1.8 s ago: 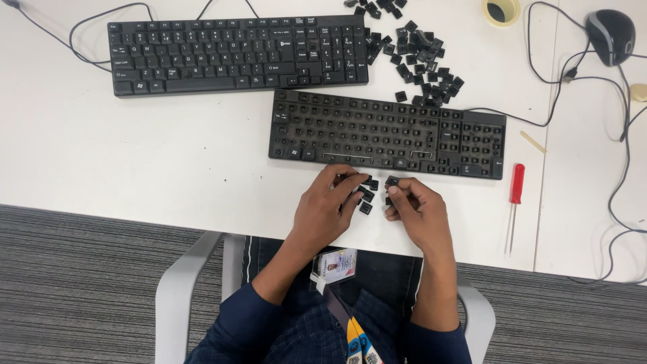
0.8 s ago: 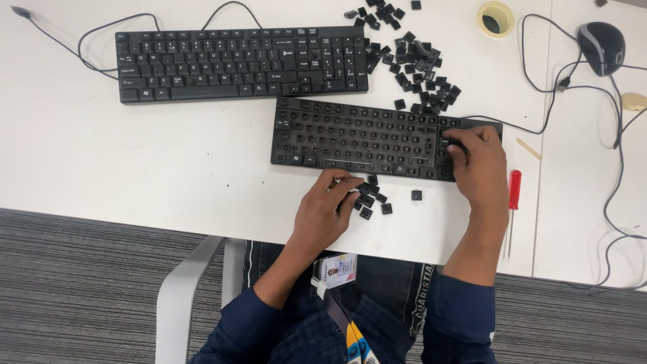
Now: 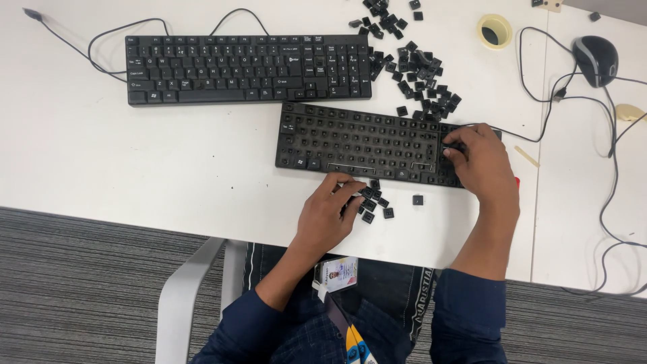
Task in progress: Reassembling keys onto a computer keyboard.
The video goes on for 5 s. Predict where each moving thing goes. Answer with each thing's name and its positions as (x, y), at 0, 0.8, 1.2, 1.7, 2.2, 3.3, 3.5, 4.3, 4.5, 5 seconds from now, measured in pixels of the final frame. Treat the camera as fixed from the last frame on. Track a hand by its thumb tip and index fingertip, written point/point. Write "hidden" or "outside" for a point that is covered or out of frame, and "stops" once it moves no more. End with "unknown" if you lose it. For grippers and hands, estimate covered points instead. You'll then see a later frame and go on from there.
handful of black keycaps: (434, 95) (423, 74) (418, 64) (441, 55) (465, 70) (430, 80) (431, 75) (387, 197) (383, 199) (378, 203)
left hand: (361, 200)/(362, 186) (360, 196)/(361, 184) (361, 195)/(360, 184) (360, 195)/(358, 182) (361, 196)/(359, 183) (359, 199)/(356, 186) (358, 200)/(355, 185) (348, 200)/(357, 185) (351, 203)/(359, 187) (362, 215)/(359, 190)
right hand: (450, 149)/(450, 138) (393, 83)/(426, 42) (415, 47)/(426, 46) (431, 40)/(439, 42) (481, 44)/(466, 50) (418, 79)/(441, 77) (426, 69)/(439, 76) (381, 189)/(391, 194) (372, 194)/(382, 187) (453, 193)/(437, 183)

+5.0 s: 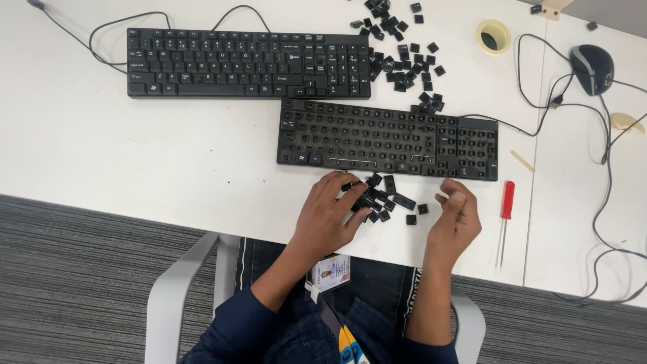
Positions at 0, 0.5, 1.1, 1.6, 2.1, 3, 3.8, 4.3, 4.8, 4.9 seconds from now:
long black Shift keycap: (403, 201) (403, 201) (398, 203) (394, 204) (391, 199) (391, 207) (385, 211) (384, 208) (384, 205) (383, 202)
left hand: (366, 212)/(364, 187) (366, 211)/(363, 186) (371, 204)/(368, 187) (384, 206)/(387, 193) (378, 201)/(378, 190) (387, 219)/(389, 198) (377, 211)/(373, 206) (374, 210)/(376, 200) stops
right hand: (457, 192)/(441, 183) (407, 205)/(411, 190) (408, 201)/(413, 195) (397, 209)/(413, 206) (393, 211)/(406, 200) (400, 205)/(401, 202) (390, 215)/(389, 213) (393, 212)/(394, 202) (384, 209)/(391, 195) (383, 208)/(392, 194)

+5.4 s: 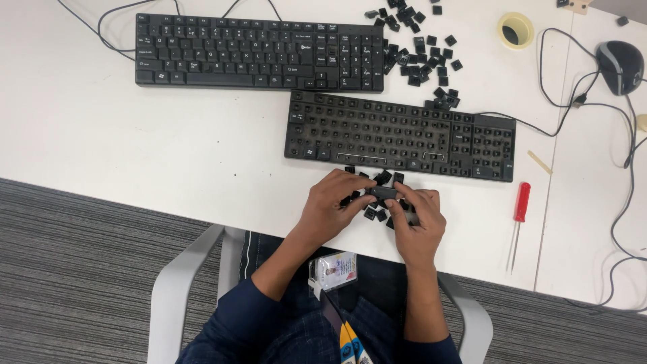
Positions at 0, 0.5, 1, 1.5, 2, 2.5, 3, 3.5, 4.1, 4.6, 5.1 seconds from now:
long black Shift keycap: (384, 192) (385, 192) (385, 192) (385, 192) (384, 192) (384, 193) (384, 194) (418, 196) (368, 181) (298, 130) (296, 129)
left hand: (375, 200)/(372, 182) (373, 199)/(373, 182) (373, 198)/(372, 182) (373, 200)/(372, 184) (372, 199)/(372, 183) (372, 201)/(371, 184) (372, 199)/(373, 183) (360, 212)/(357, 188) (338, 188)/(330, 169) (285, 140)/(284, 124) (284, 138)/(284, 123)
right hand: (386, 200)/(397, 184) (387, 200)/(398, 184) (385, 199)/(398, 183) (385, 200)/(398, 184) (383, 201)/(397, 185) (383, 202)/(397, 186) (382, 202)/(396, 188) (417, 207)/(431, 197) (372, 193)/(383, 176) (300, 143)/(306, 126) (307, 140)/(306, 126)

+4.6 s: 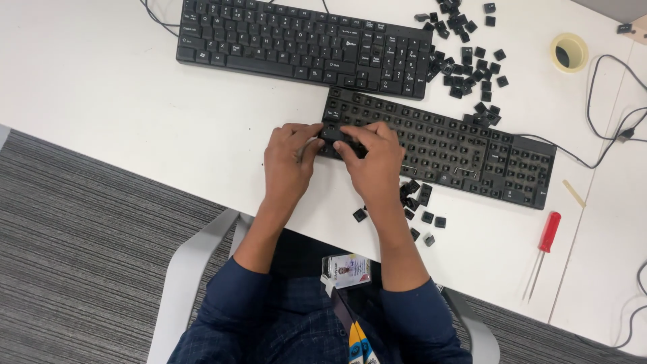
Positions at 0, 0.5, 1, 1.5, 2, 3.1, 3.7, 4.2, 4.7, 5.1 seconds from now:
small black square keycap: (440, 222) (440, 222) (440, 222) (440, 222) (440, 222) hidden (430, 213) (443, 210) stops
left hand: (319, 141)/(321, 126) (320, 140)/(322, 124) (320, 141)/(322, 128) (325, 141)/(322, 133) (324, 151)/(329, 143) (328, 155)/(333, 139) (325, 161)/(336, 141) (320, 162)/(335, 146) (368, 201)/(372, 188) (370, 204)/(372, 191)
right hand: (334, 146)/(342, 130) (341, 144)/(342, 130) (340, 141)/(340, 132) (339, 148)/(335, 139) (337, 156)/(333, 142) (442, 206)/(441, 187) (421, 211)/(430, 200) (431, 210)/(445, 197) (425, 212)/(436, 201) (415, 214)/(426, 197)

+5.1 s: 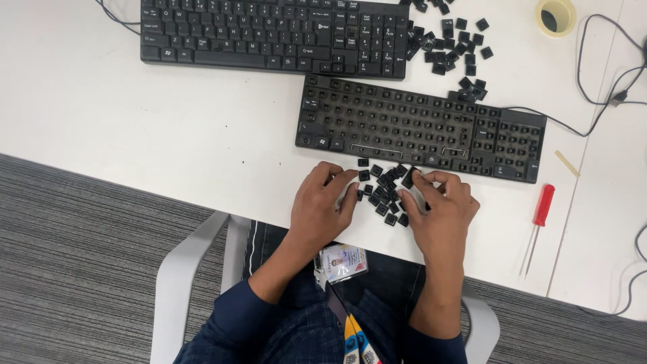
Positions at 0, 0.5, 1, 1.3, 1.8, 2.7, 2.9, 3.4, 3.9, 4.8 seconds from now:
wide black Backspace keycap: (409, 177) (427, 174) (397, 196) (392, 197) (380, 201) (444, 151) (490, 109) (483, 103) (486, 106) (481, 102)
left hand: (355, 187)/(355, 173) (361, 187)/(362, 174) (392, 208)/(391, 184) (386, 205)/(386, 180) (389, 218)/(370, 210) (434, 147)/(427, 147) (465, 119)/(463, 105) (453, 112)/(462, 95) (465, 109)/(468, 100) (467, 104)/(467, 103)
right hand: (404, 192)/(414, 174) (435, 177)/(436, 168) (414, 195)/(403, 194) (411, 199)/(399, 195) (392, 195)/(382, 190) (444, 160)/(449, 138) (492, 114)/(496, 94) (483, 113)/(487, 92) (476, 114)/(481, 97) (479, 112)/(480, 100)

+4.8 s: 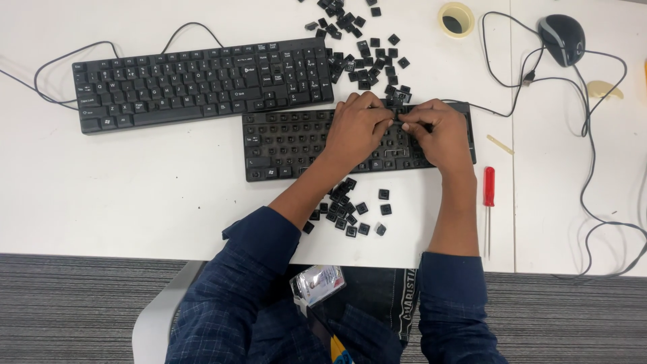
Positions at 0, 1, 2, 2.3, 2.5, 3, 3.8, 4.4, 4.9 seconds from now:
left hand: (390, 121)/(391, 120) (389, 125)/(389, 125) (390, 122)/(392, 119) (390, 124)/(390, 122) (389, 122)/(391, 120) (389, 125)/(396, 119) (394, 121)/(392, 119) (391, 122)/(395, 121) (374, 127)/(387, 112)
right hand: (405, 126)/(402, 116) (416, 128)/(401, 114) (413, 124)/(403, 110) (408, 114)/(407, 109) (405, 113)/(405, 107) (406, 114)/(402, 107) (409, 118)/(405, 105) (407, 121)/(401, 108) (427, 129)/(411, 112)

